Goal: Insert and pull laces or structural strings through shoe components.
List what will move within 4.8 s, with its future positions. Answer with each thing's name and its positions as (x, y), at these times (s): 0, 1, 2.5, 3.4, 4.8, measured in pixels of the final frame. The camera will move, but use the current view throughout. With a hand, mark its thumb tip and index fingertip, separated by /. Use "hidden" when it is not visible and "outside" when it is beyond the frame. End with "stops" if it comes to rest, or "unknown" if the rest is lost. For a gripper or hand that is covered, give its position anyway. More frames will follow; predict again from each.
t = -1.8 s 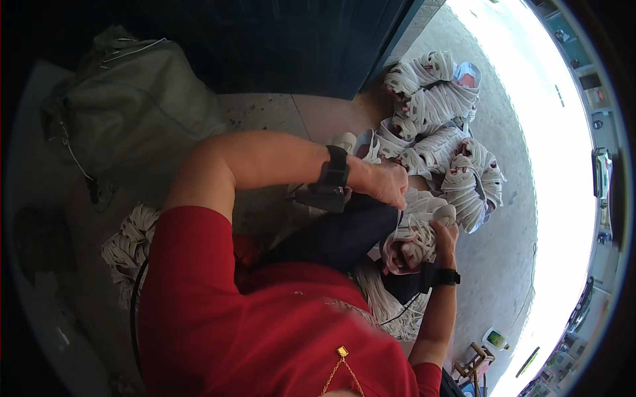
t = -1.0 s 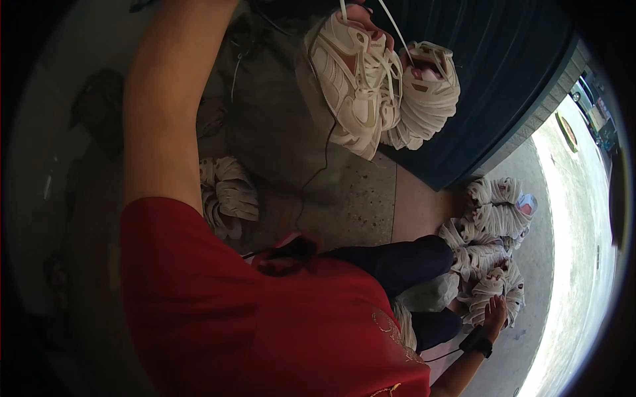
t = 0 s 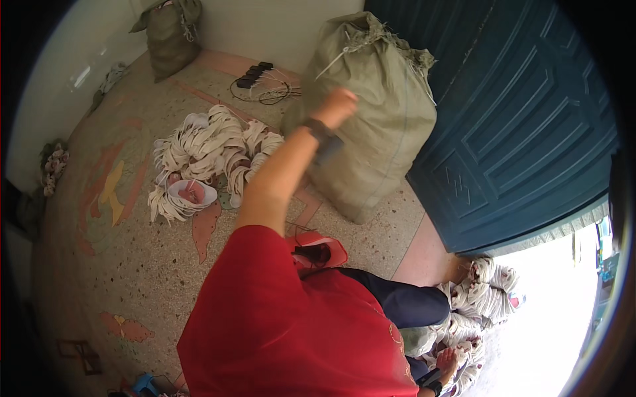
bundle of unlaced shoe uppers: (463, 371) (495, 364) (480, 368) (522, 360) (482, 337)
white bundle tie string: hidden hidden hidden (511, 371) (474, 338)
left hand: (356, 104)/(357, 106) (457, 311)/(458, 313) (460, 314)/(461, 316) (468, 321)/(473, 323) (498, 332)/(495, 333)
right hand: (458, 351)/(454, 347) (453, 381)/(452, 385) (449, 378)/(442, 377) (509, 369)/(503, 374) (458, 343)/(459, 342)

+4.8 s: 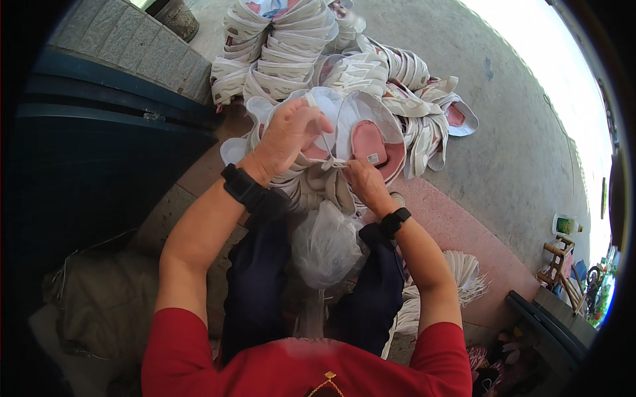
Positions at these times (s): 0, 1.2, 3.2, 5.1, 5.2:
bundle of unlaced shoe uppers: (326, 154) (314, 165) (283, 167) (280, 162) (279, 161)
white bundle tie string: (333, 159) (345, 147) (324, 157) (291, 140) (290, 139)
left hand: (315, 111)/(318, 118) (305, 134)/(304, 133) (315, 143)/(314, 157) (277, 137)/(290, 141) (276, 137)/(289, 140)
right hand: (346, 174)/(347, 170) (381, 149)/(365, 151) (314, 169)/(312, 165) (289, 138)/(283, 144) (287, 139)/(283, 147)

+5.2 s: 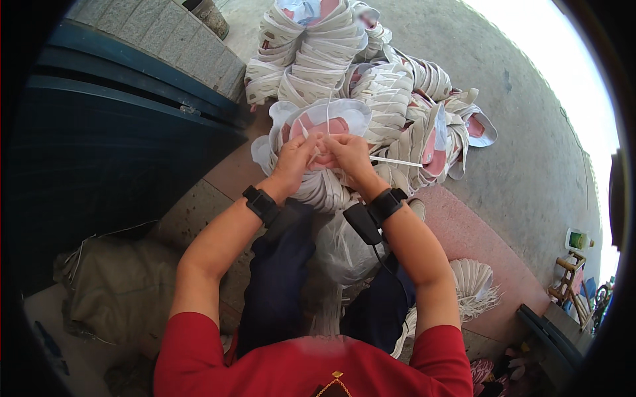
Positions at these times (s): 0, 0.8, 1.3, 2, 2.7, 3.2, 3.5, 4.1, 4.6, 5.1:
bundle of unlaced shoe uppers: (316, 159) (315, 157) (315, 157) (315, 158) (314, 160) (317, 168) (312, 168) (340, 151) (274, 114) (284, 185)
single beige and pink shoe upper: hidden hidden hidden (332, 129) (332, 129) (360, 134) (391, 149) (447, 128) (352, 301) (359, 281)
white bundle tie string: (327, 139) (335, 144) (337, 161) (335, 158) (347, 171) (360, 160) (340, 161) (341, 128) (262, 381) (292, 328)
left hand: (315, 136)/(325, 140) (332, 159)/(336, 152) (325, 159)/(329, 161) (321, 150)/(322, 150) (317, 159)/(317, 154) (329, 140)/(320, 138) (335, 162)/(332, 161) (313, 126)/(305, 146) (232, 386)/(221, 370) (278, 335)/(274, 327)
right hand: (325, 138)/(320, 145) (338, 146)/(331, 149) (342, 156)/(337, 148) (346, 166)/(349, 169) (369, 166)/(374, 171) (379, 158)/(372, 170) (395, 168)/(383, 173) (483, 167)/(458, 142) (413, 362)/(395, 343) (383, 326)/(377, 312)

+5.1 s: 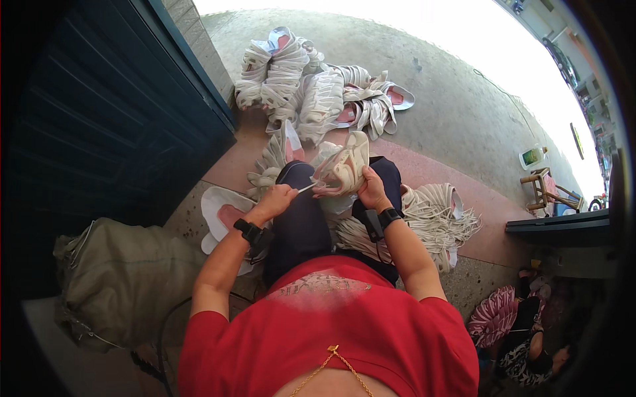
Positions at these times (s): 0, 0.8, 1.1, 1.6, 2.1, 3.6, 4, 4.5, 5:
white bundle tie string: (306, 188) (325, 183) stops
left hand: (297, 190)/(293, 194) (328, 177)/(321, 177) (331, 177)/(326, 175) (346, 202)/(347, 201) (381, 237)/(388, 229) (342, 149)/(339, 154) (335, 154)/(328, 150) stops
right hand: (365, 166)/(357, 160) (352, 180)/(357, 176) (353, 182)/(359, 179) (380, 184)/(380, 182) (387, 187)/(385, 184) (348, 159)/(344, 158) (350, 145)/(351, 147) (348, 148)/(348, 150) (342, 152)/(344, 155)

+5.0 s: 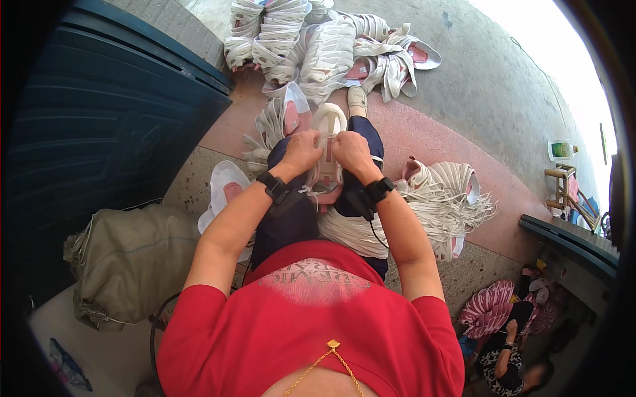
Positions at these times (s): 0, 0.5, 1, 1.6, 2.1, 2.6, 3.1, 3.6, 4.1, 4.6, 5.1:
flat cream shoelace: (328, 137) (327, 137) (329, 131) (326, 148) (330, 188) (347, 143) (344, 140) (341, 140) (343, 140) (342, 147) (354, 152)
left hand: (321, 149)/(318, 135) (319, 150)/(320, 134) (322, 143)/(324, 128) (98, 165)/(100, 164) (57, 199)/(59, 194) (333, 152)/(333, 157) (339, 140)/(343, 142) (332, 140)/(336, 139) (340, 149)/(332, 146) (327, 177)/(322, 178) (294, 152)/(298, 148)
right hand: (335, 143)/(338, 145) (335, 141)/(336, 138) (335, 141)/(335, 134) (458, 192)/(455, 189) (571, 242)/(572, 232) (358, 161)/(355, 159) (354, 146)/(350, 145) (347, 144)/(349, 144) (343, 156)/(344, 148) (343, 177)/(339, 170) (551, 238)/(548, 246)

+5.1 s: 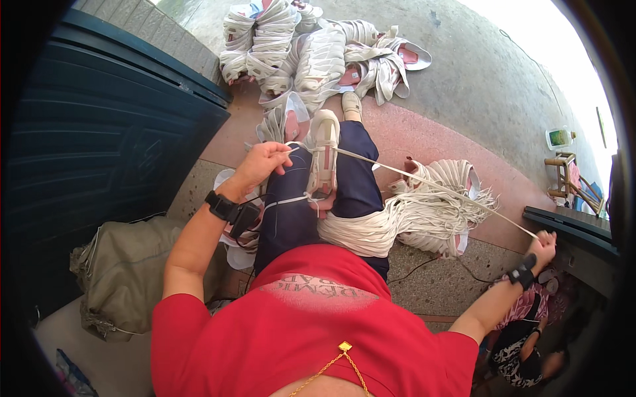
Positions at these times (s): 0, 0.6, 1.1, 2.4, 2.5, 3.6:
flat cream shoelace: (343, 152) (333, 160) (336, 155) (312, 149) (313, 149) (330, 160)
left hand: (285, 156)/(289, 153) (333, 140)/(330, 141) (311, 150)/(309, 151) (309, 157)/(307, 147) (307, 157)/(307, 147) (324, 163)/(329, 166)
right hand: (549, 217)/(547, 226) (330, 178)/(339, 185) (359, 152)/(359, 146) (314, 154)/(319, 155) (312, 154)/(319, 155) (339, 144)/(327, 148)

